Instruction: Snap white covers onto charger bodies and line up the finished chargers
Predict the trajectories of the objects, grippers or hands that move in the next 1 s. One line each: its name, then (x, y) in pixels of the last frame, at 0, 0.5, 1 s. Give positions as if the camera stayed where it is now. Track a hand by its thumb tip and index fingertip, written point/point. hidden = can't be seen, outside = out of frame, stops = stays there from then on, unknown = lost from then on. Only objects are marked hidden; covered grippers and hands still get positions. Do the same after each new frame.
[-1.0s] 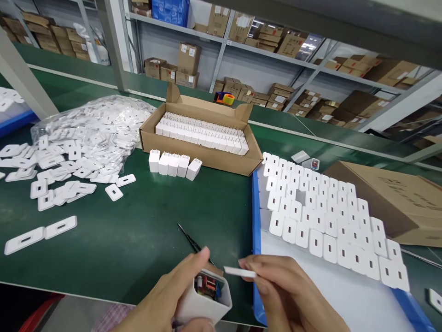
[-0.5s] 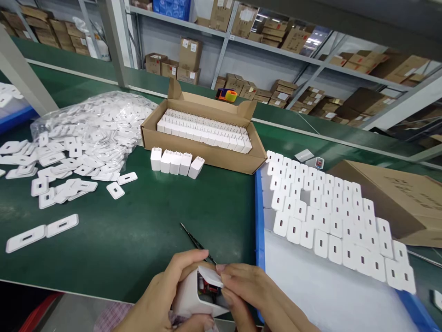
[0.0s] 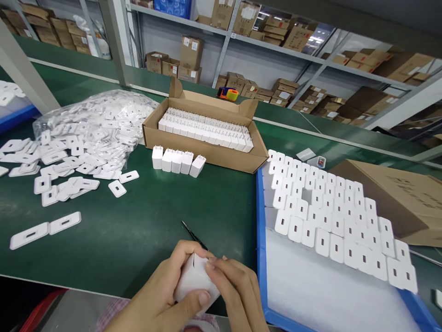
white charger body: (195, 282) (201, 282) (208, 290)
white slotted cover: (205, 279) (202, 280) (209, 290)
left hand: (213, 287)/(213, 262) (201, 261)/(210, 279) (204, 273)/(221, 283)

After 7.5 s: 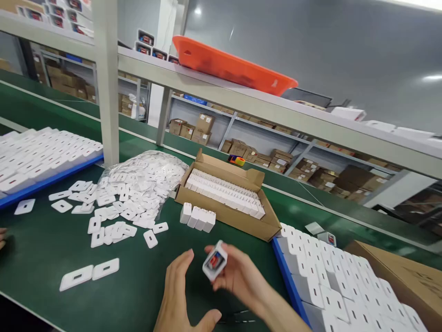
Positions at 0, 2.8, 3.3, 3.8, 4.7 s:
white charger body: (215, 262) hidden hidden outside outside
white slotted cover: (151, 239) hidden hidden outside outside

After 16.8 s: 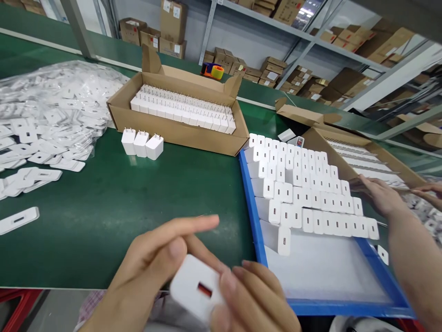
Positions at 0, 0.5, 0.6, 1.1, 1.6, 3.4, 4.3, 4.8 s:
white charger body: (197, 289) (203, 273) (211, 290) (305, 265) (298, 253) (292, 248) stops
white slotted cover: (202, 290) (206, 280) (213, 296) (310, 270) (299, 253) (292, 249) stops
white charger body: (155, 147) (155, 147) (155, 147) (155, 147) (155, 147) outside (178, 280) (188, 289)
white slotted cover: (19, 219) hidden hidden hidden hidden (10, 254) hidden hidden
left hand: (195, 239)/(220, 232) (205, 270)/(219, 234) (216, 275)/(231, 242) (240, 279)/(252, 257) (274, 298)/(286, 260) outside (190, 304)/(187, 276) (207, 318)/(192, 296)
right hand: (208, 303)/(218, 280) (210, 286)/(214, 275) (230, 286)/(231, 288) (323, 274)/(325, 277) (307, 260)/(295, 253) (36, 269)/(43, 243) unknown

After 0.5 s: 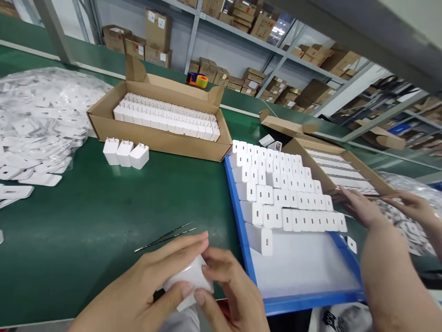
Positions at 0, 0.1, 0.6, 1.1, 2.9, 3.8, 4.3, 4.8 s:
white charger body: (188, 280) (196, 297) (285, 260) (278, 250) (268, 247) stops
white slotted cover: (191, 288) (198, 303) (289, 265) (279, 250) (268, 248) stops
white charger body: (139, 156) (139, 156) (139, 156) (139, 156) outside (165, 291) (176, 299) (176, 294)
white slotted cover: hidden hidden hidden hidden outside hidden hidden (154, 324)
left hand: (190, 277)/(203, 239) (200, 281)/(215, 246) (225, 282)/(236, 259) (258, 296)/(267, 258) outside (174, 314)/(172, 286) (191, 326)/(178, 306) (184, 301)/(184, 293)
right hand: (195, 293)/(198, 281) (214, 291)/(215, 292) (299, 268)/(302, 270) (285, 256)/(275, 250) outside/(9, 268) unknown

